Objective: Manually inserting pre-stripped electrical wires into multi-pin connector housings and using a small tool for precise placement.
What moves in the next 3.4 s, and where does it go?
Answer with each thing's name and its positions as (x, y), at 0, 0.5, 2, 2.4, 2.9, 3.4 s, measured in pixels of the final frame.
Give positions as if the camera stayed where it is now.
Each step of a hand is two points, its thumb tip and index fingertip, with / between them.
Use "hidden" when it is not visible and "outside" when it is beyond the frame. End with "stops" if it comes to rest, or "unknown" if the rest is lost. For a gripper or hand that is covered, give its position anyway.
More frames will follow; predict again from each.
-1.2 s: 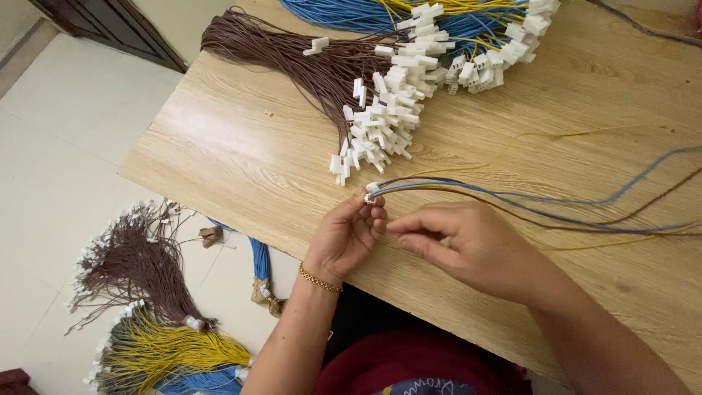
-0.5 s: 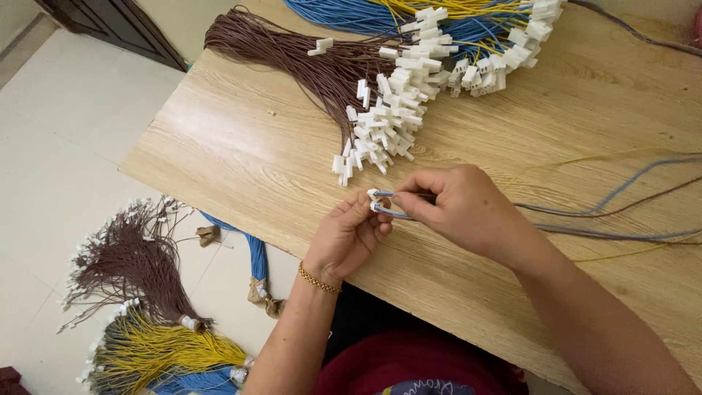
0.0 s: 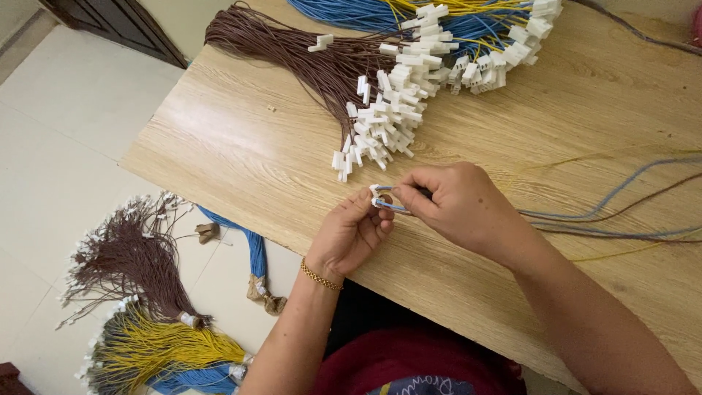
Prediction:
blue, yellow and brown wires with white connectors: (532, 219) (528, 220) (514, 211) (518, 211) (561, 212) (472, 207)
left hand: (367, 190)/(381, 196) (369, 189)/(379, 190) (363, 200)/(380, 200) (374, 215)/(387, 213) (360, 206)/(358, 202) (362, 204)/(359, 204)
right hand: (397, 193)/(403, 193) (399, 186)/(409, 189) (389, 222)/(393, 203) (396, 232)/(399, 216) (449, 208)/(445, 192) (470, 212)/(463, 200)

